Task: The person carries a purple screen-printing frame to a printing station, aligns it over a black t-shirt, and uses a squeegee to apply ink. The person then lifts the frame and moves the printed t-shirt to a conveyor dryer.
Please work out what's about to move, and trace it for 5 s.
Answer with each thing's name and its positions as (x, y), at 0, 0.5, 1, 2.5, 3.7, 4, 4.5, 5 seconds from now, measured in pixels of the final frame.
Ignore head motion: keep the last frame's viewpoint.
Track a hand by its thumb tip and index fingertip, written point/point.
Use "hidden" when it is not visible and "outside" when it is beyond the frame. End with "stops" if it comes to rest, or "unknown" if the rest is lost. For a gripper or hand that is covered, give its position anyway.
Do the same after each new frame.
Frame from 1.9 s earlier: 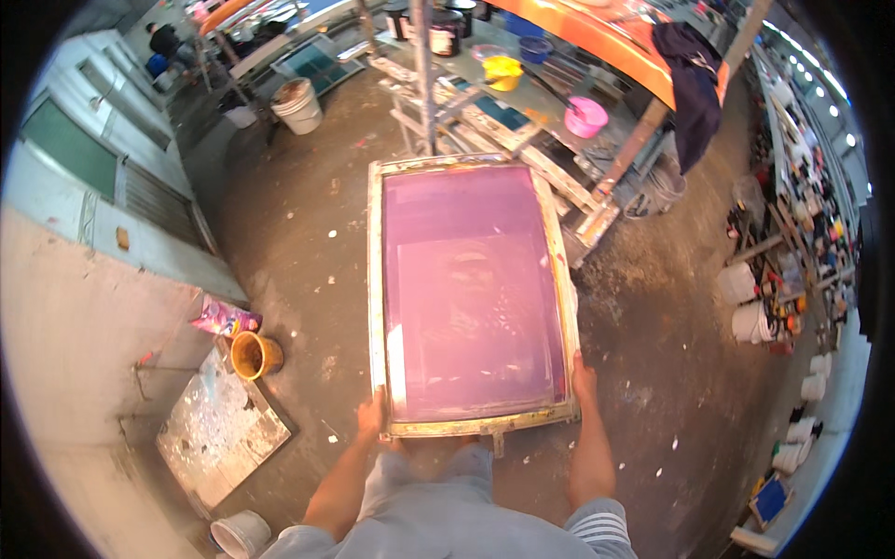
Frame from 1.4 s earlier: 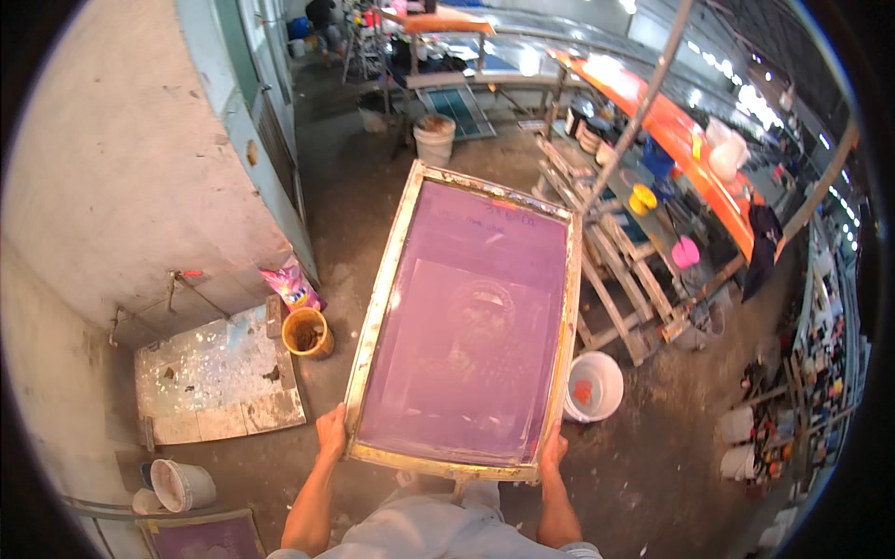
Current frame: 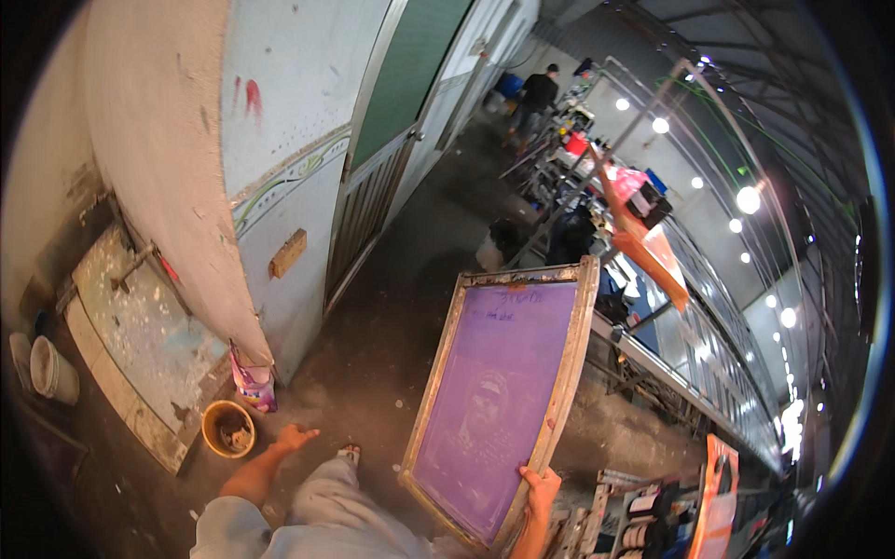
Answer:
purple screen-printing frame: (496, 398) (490, 321) (495, 256) (506, 156) (521, 119) (528, 123) (545, 123) (563, 134)
left hand: (319, 435)/(309, 437) (345, 398)/(337, 402) (378, 302)/(373, 307) (447, 163)/(444, 166) (477, 122)/(476, 124) (493, 116)/(493, 117) (503, 126)/(502, 126) (539, 139)/(537, 140)
right hand: (524, 471)/(526, 467) (522, 375)/(521, 375) (503, 293)/(509, 299) (504, 196)/(507, 200) (515, 143)/(516, 147) (514, 144)/(513, 147) (529, 139)/(528, 142) (540, 146)/(538, 148)

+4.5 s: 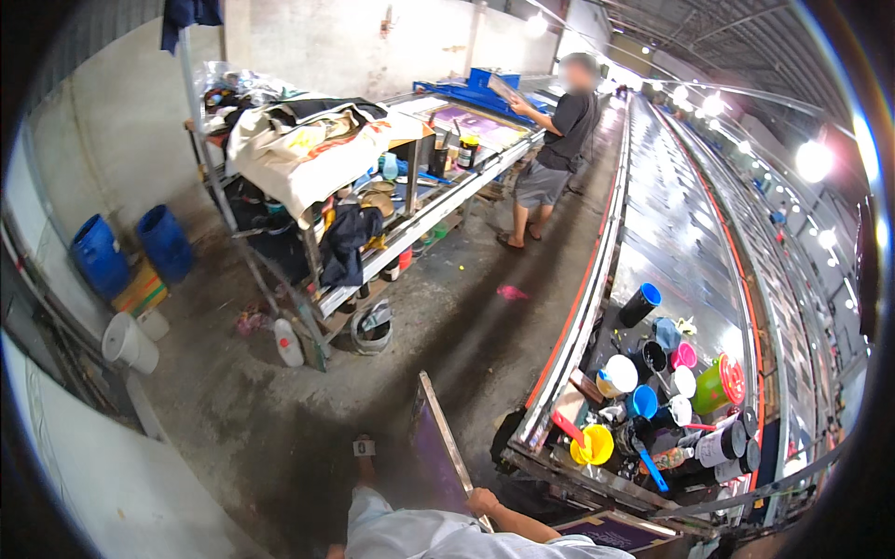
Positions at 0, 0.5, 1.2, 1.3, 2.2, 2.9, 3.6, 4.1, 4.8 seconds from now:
purple screen-printing frame: (439, 450) (476, 386) (536, 295) (549, 274) (650, 163) (534, 85) (475, 117) (476, 129) (479, 132)
left hand: (349, 543)/(351, 547) (358, 374)/(355, 379) (479, 284)/(475, 290) (491, 277)/(486, 284) (578, 195)/(588, 212) (498, 119)/(506, 127) (480, 141)/(479, 148) (485, 149)/(481, 156) (486, 152)/(483, 156)
right hand: (466, 504)/(473, 504) (473, 450)/(477, 456) (538, 333)/(537, 337) (549, 312)/(547, 315) (642, 171)/(652, 178) (591, 103)/(591, 101) (511, 121)/(511, 122) (512, 131)/(512, 132) (515, 132)/(516, 132)

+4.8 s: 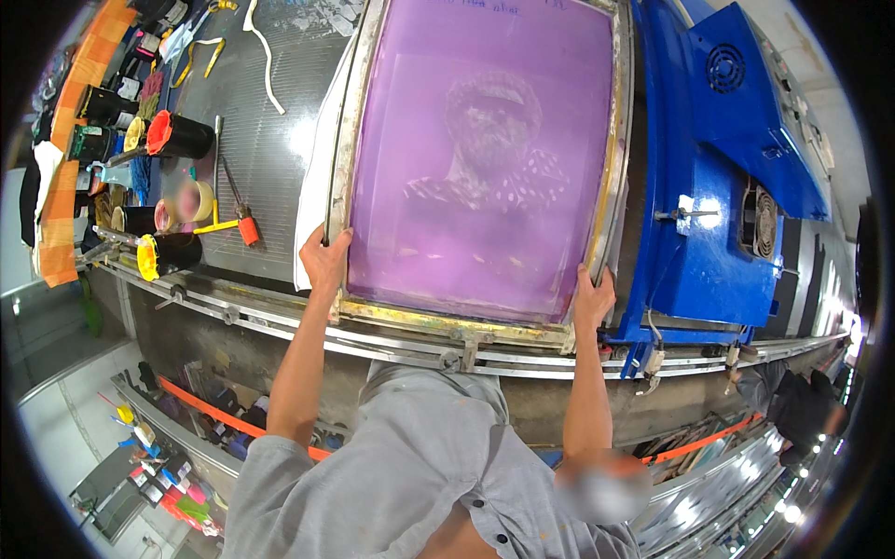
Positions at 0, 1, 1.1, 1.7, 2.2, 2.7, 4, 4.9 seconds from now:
purple screen-printing frame: (478, 157) (486, 186) (487, 188) (479, 179) (482, 179) (481, 178) (478, 175) (496, 188)
left hand: (350, 231)/(339, 228) (381, 251)/(367, 222) (439, 265)/(423, 236) (488, 276)/(466, 224) (491, 272)/(468, 224) (474, 256)/(441, 204) (474, 264)/(448, 206) unknown
right hand: (585, 266)/(597, 264) (601, 277)/(618, 274) (609, 268)/(626, 262) (623, 240)/(645, 240) (622, 238)/(643, 241) (626, 241)/(645, 241) (616, 241)/(638, 239) (617, 245)/(642, 244)

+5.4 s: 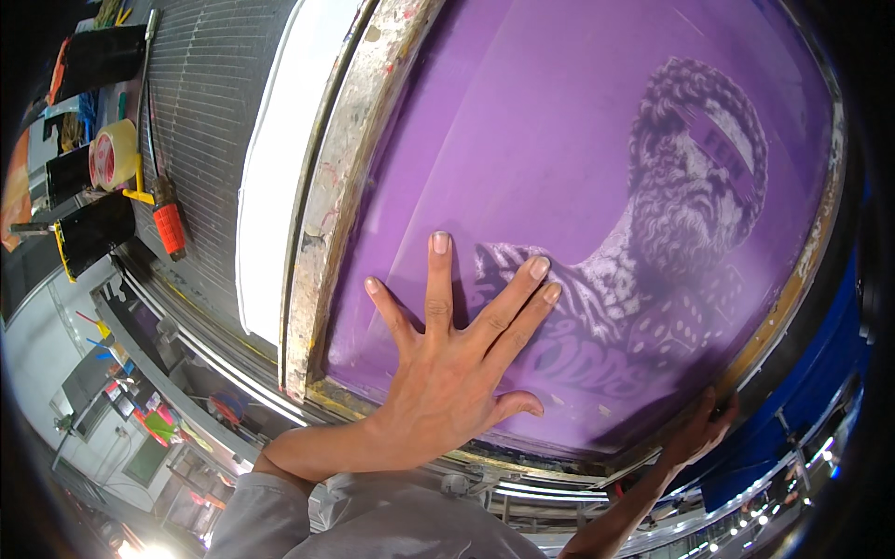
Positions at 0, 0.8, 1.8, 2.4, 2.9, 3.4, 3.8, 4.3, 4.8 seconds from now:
purple screen-printing frame: (601, 203) (608, 198) (613, 186) (618, 188) (601, 188) (647, 178) (640, 181) (593, 190) (610, 186)
left hand: (537, 413)/(542, 293) (531, 401)/(526, 288) (612, 365)/(622, 243) (611, 360)/(637, 247) (571, 338)/(584, 228) (351, 130)/(316, 83) (349, 132)/(319, 84) (602, 361)/(622, 249) (610, 369)/(629, 255)
right hand: (715, 390)/(734, 391) (706, 388)/(726, 386) (688, 398)/(717, 393) (693, 397)/(715, 392) (699, 390)/(727, 385) (715, 365)/(739, 364) (715, 364)/(738, 362) (715, 371)/(738, 371) (716, 373)/(738, 376)

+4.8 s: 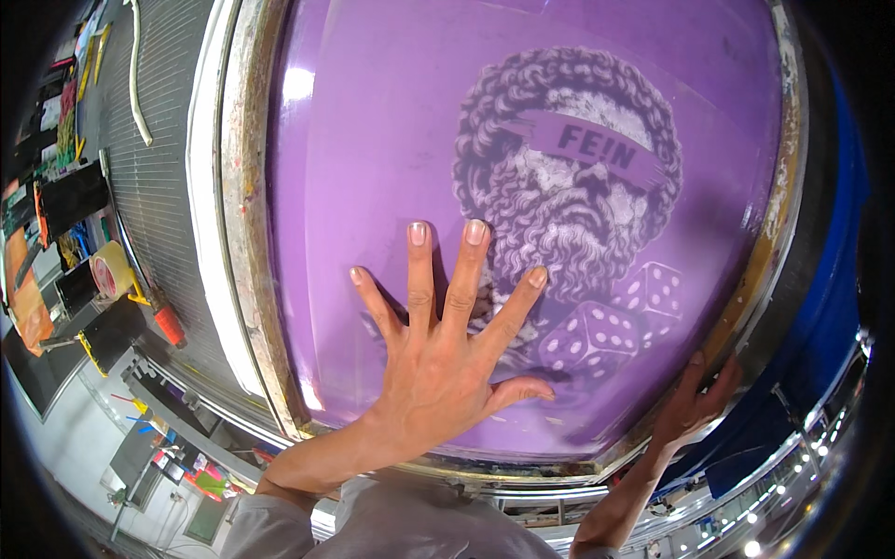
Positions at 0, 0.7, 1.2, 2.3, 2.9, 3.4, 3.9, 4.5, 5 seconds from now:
purple screen-printing frame: (529, 196) (529, 192) (530, 193) (526, 187) (532, 185) (533, 184) (539, 173) (532, 193) (534, 205)
yellow T-handle socket wrench: (120, 249) (120, 249) (120, 249) (120, 249) (120, 249) (120, 249) (120, 249) (120, 249) (151, 222)
left hand: (544, 389)/(533, 277) (565, 382)/(550, 262) (561, 380)/(553, 265) (593, 394)/(609, 287) (551, 367)/(508, 216) (547, 380)/(531, 245) (563, 339)/(532, 212) (167, 306)/(156, 298) (173, 243)/(169, 239)
right hand: (701, 356)/(731, 351) (699, 357)/(729, 350) (702, 361)/(729, 353) (687, 363)/(717, 349) (690, 365)/(721, 354) (694, 362)/(724, 358) (699, 361)/(727, 356) (711, 324)/(736, 314) (560, 472)/(583, 463)

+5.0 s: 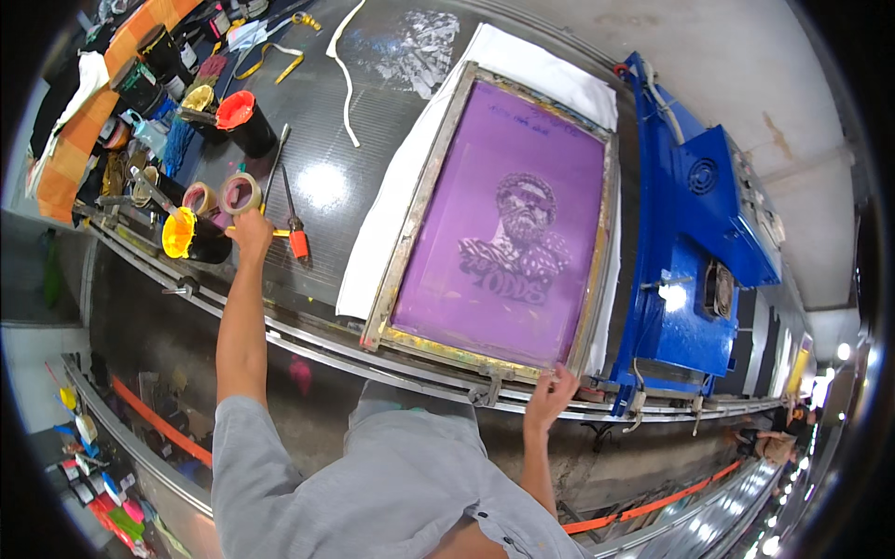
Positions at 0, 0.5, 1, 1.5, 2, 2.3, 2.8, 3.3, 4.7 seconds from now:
purple screen-printing frame: (506, 224) (506, 224) (506, 224) (508, 235) (514, 236) (514, 237) (507, 220) (487, 244) (491, 246)
yellow T-handle socket wrench: (268, 193) (275, 217) (532, 363) (592, 418) (599, 414) (591, 424) (611, 292) (596, 269) (599, 282)
orange-handled screwdriver: (295, 221) (321, 199) (330, 192) stops
left hand: (264, 222)/(257, 219) (283, 239)/(285, 249) (471, 384)/(468, 366) (383, 323)/(384, 325) (385, 309)/(389, 281) (384, 311)/(390, 288) (387, 318)/(372, 303) (399, 248)/(376, 221) (383, 257)/(374, 232)
right hand: (546, 375)/(558, 365) (514, 383)/(517, 376) (512, 367)/(498, 370) (575, 410)/(584, 407) (582, 409)/(586, 406) (588, 418)/(590, 417) (601, 310)/(615, 317) (587, 293)/(593, 296) (590, 305)/(600, 310)

